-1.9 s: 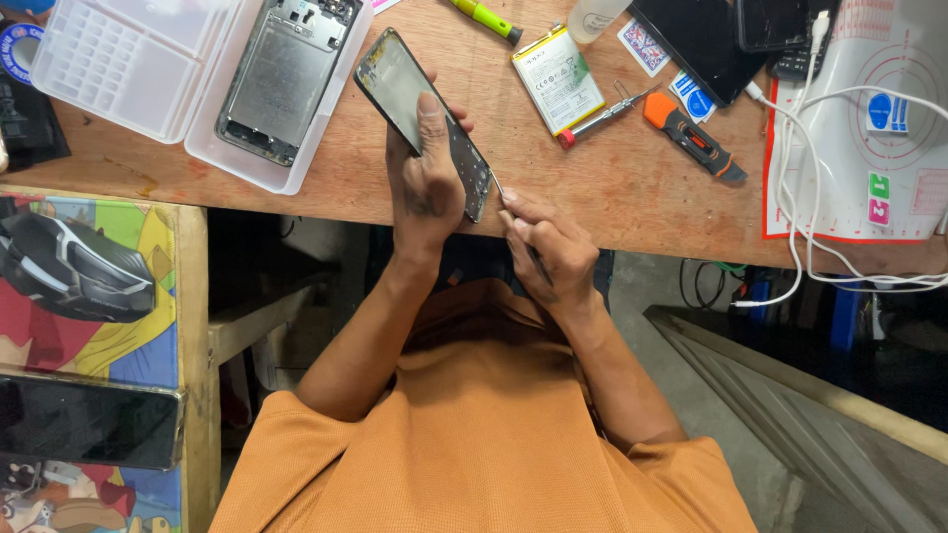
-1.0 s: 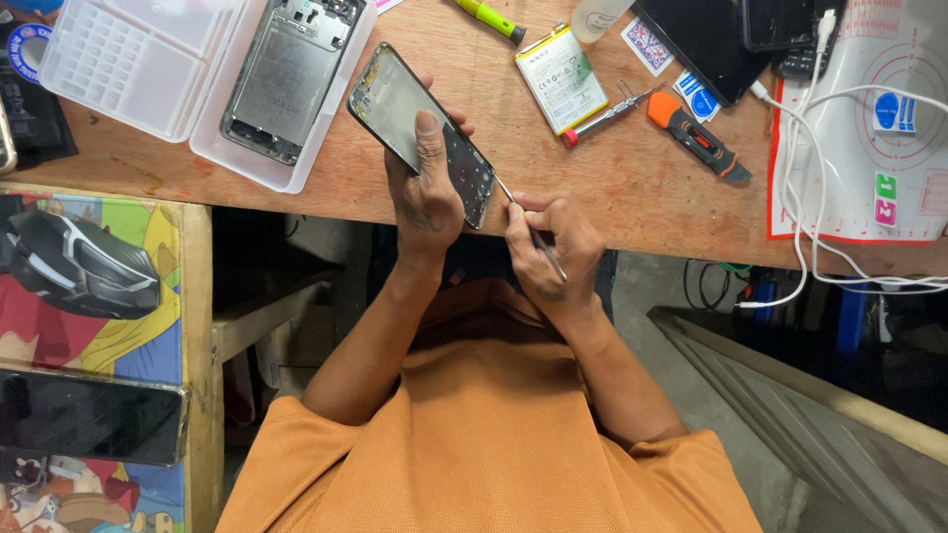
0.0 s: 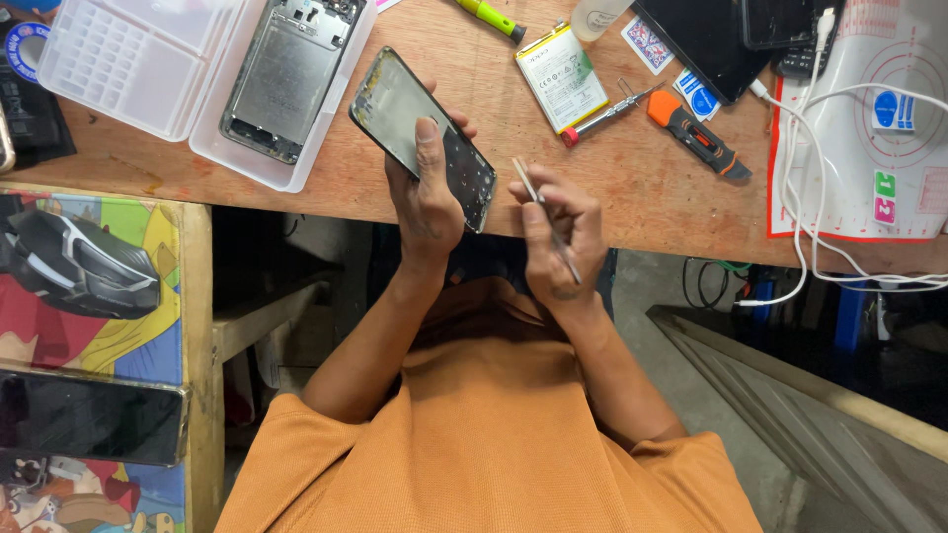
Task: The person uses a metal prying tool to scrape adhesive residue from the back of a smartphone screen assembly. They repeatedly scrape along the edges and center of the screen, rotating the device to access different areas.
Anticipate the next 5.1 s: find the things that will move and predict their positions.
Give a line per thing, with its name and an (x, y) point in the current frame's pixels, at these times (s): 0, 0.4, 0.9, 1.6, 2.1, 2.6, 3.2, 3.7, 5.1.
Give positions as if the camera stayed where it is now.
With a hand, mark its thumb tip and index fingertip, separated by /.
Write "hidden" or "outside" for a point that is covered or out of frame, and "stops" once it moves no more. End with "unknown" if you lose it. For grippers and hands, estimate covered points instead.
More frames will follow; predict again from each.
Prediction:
smartphone screen assembly: (424, 138) (434, 158) (471, 152) (439, 150) (409, 141) (405, 183) (420, 206) (408, 197) (432, 198)
thin metal prying tool: (547, 219) (556, 221) (554, 219) (553, 217) (575, 225) (541, 219) (525, 221) (512, 220) (520, 218)
left hand: (419, 123)/(433, 85) (438, 168)/(450, 112) (485, 180)/(489, 119) (437, 156)/(455, 107) (436, 169)/(399, 88) (442, 189)/(381, 122) (458, 199)/(442, 148) (450, 190)/(386, 137) (467, 200)/(423, 135)
right hand: (530, 204)/(541, 192) (512, 191)/(517, 189) (508, 194)/(520, 188) (525, 194)/(533, 193) (541, 199)/(526, 174) (518, 206)/(513, 190) (504, 200)/(511, 200) (491, 198)/(503, 200) (502, 196)/(512, 193)

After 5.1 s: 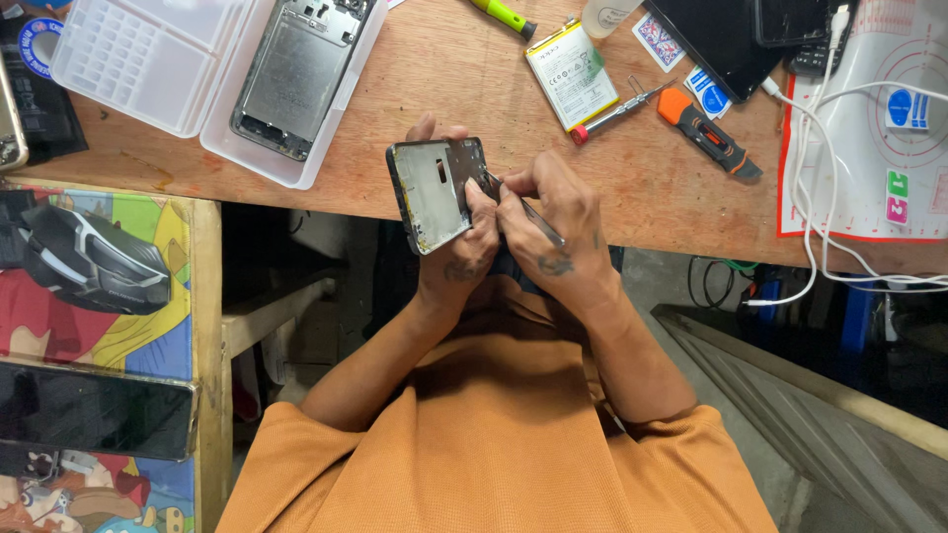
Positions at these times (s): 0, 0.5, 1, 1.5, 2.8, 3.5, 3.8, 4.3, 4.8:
smartphone screen assembly: (440, 191) (432, 187) (439, 196) (469, 221) (463, 207) (446, 229) (478, 241) (473, 228) (446, 205)
thin metal prying tool: (529, 212) (512, 233) (534, 217) (544, 223) (517, 245) (561, 217) (570, 208) (553, 215) (571, 213)
left hand: (476, 193)/(432, 127) (474, 192)/(421, 122) (477, 197)/(437, 139) (492, 214)/(467, 160) (485, 207)/(475, 150) (480, 210)/(443, 156) (502, 211)/(484, 167) (494, 213)/(485, 155) (481, 199)/(441, 132)
right hand: (510, 190)/(521, 187) (495, 210)/(496, 198) (513, 192)/(524, 194) (521, 198)/(534, 199) (486, 234)/(507, 224) (523, 183)/(523, 172) (521, 179)/(526, 179) (518, 184)/(530, 179) (544, 176)/(546, 183)

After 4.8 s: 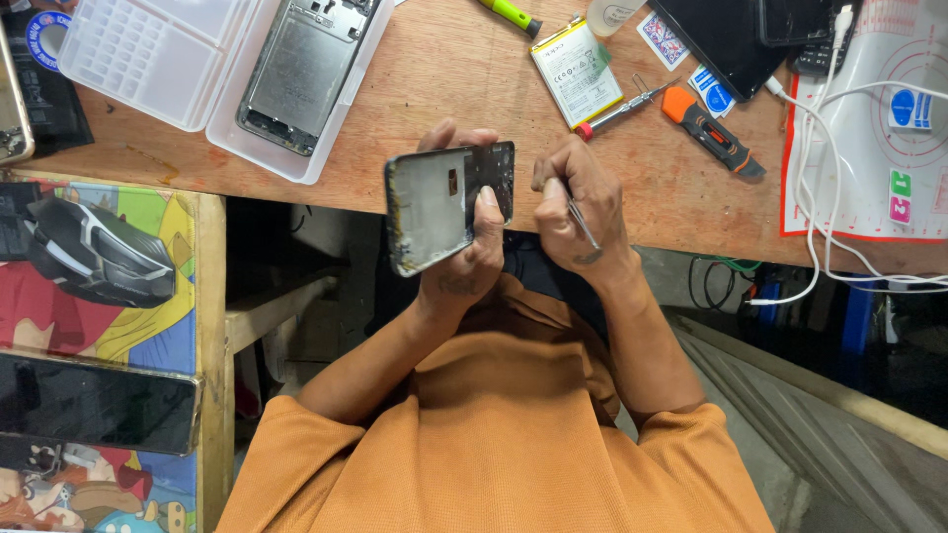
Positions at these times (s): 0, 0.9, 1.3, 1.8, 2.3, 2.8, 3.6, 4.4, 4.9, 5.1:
smartphone screen assembly: (450, 203) (430, 188) (433, 192) (440, 194) (454, 194) (446, 196) (435, 183) (423, 152) (424, 133) (429, 124)
thin metal prying tool: (575, 212) (552, 205) (552, 208) (548, 208) (541, 209) (542, 217) (526, 230) (542, 219) (526, 225) (544, 212)
left hand: (485, 197)/(446, 130) (498, 203)/(441, 138) (517, 225)/(423, 123) (516, 238)/(484, 165) (513, 229)/(437, 129) (516, 245)/(476, 151) (514, 236)/(419, 128) (476, 181)/(416, 109) (469, 177)/(469, 163) (473, 164)/(476, 140)
right hand: (548, 175)/(550, 182) (521, 193)/(522, 172) (521, 192)/(527, 182) (517, 193)/(523, 189) (500, 206)/(524, 191) (515, 198)/(521, 195) (488, 212)/(501, 193) (517, 195)/(529, 197) (513, 200)/(511, 193) (522, 190)/(531, 192)

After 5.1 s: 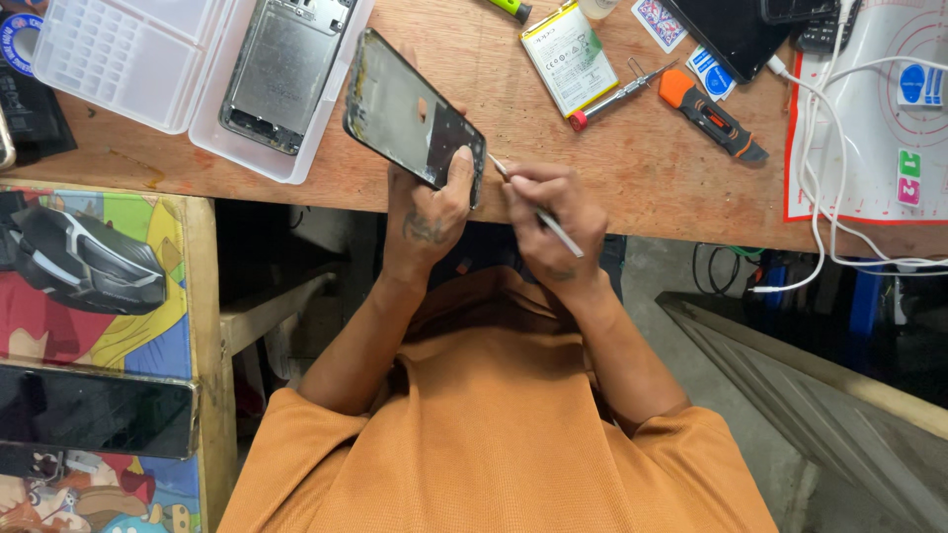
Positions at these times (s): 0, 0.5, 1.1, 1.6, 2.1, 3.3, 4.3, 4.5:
smartphone screen assembly: (415, 118) (412, 133) (395, 182) (395, 183) (391, 184) (406, 196) (439, 198) (421, 190)
thin metal prying tool: (536, 207) (527, 223) (513, 240) (518, 239) (518, 226) (527, 222) (499, 224) (501, 225)
left hand: (462, 159)/(464, 134) (481, 136)/(431, 83) (467, 195)/(427, 119) (470, 195)/(424, 130) (466, 192)/(417, 127) (470, 198)/(426, 138) (480, 202)/(446, 153) (470, 184)/(426, 133)
right hand: (513, 185)/(522, 187) (498, 208)/(512, 207) (494, 214)/(497, 212) (496, 213)/(499, 212) (496, 206)/(501, 202) (499, 201)/(512, 205) (490, 208)/(483, 197) (487, 207)/(481, 196)

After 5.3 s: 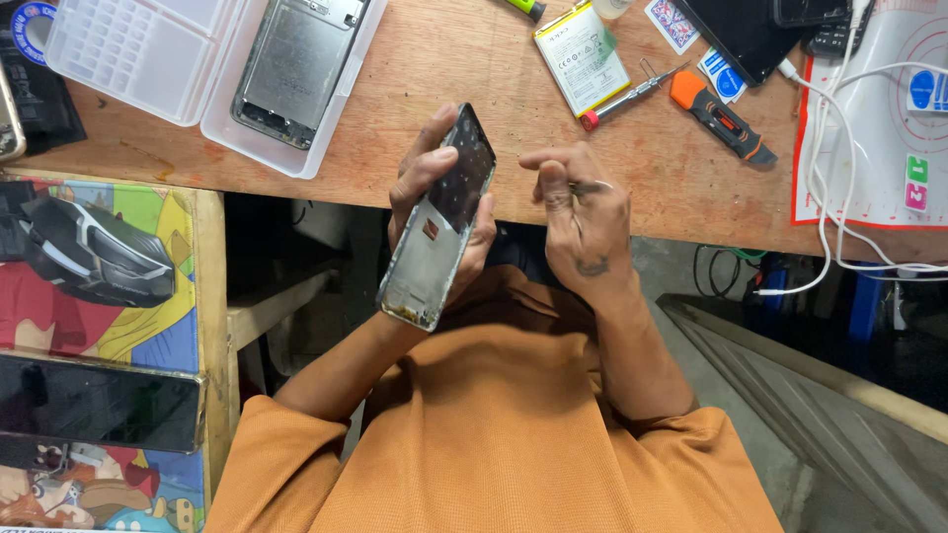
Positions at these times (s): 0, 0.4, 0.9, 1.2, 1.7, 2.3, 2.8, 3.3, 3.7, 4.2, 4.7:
smartphone screen assembly: (438, 216) (489, 230) (497, 231) (491, 220) (465, 200) (407, 153) (488, 187) (448, 150) (448, 143) stops
thin metal prying tool: (584, 187) (561, 166) (562, 158) (560, 161) (565, 172) (590, 147) (595, 105) (599, 133) (535, 226) (521, 233) (515, 208)
left hand: (490, 198)/(449, 159) (515, 202)/(515, 166) (517, 206)/(531, 162) (517, 202)/(516, 157) (507, 196)/(485, 136) (487, 179)/(434, 72) (439, 165)/(461, 111) (443, 161)/(417, 91) (443, 151)/(396, 77) (451, 161)/(386, 63) (450, 153)/(383, 60)
right hand: (545, 162)/(530, 165) (525, 164)/(532, 167) (520, 162)/(542, 171) (528, 165)/(541, 168) (542, 171)/(546, 174) (558, 160)/(538, 147) (556, 108)/(547, 126) (607, 127)/(559, 109) (516, 219)/(526, 205) (510, 221)/(510, 218) (509, 196)/(508, 188)

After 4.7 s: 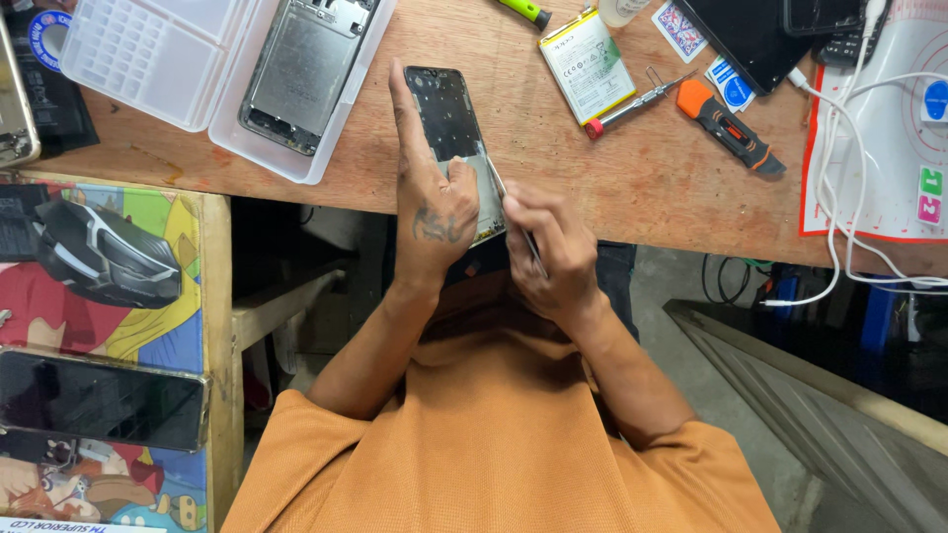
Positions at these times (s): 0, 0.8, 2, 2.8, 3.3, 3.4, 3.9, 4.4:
thin metal prying tool: (517, 219) (510, 215) (499, 185) (506, 164) (505, 142) (499, 152) hidden hidden
left hand: (453, 164)/(385, 74) (451, 163)/(379, 75) (451, 170)/(382, 83) (441, 122)/(412, 58) (434, 120)/(423, 64) stops
right hand: (511, 207)/(510, 200) (499, 192)/(497, 184) (487, 168)/(484, 152) (487, 160)/(494, 143) (497, 141)/(503, 133) (490, 150)/(496, 138) (490, 144)/(485, 123) (490, 151)/(480, 122)

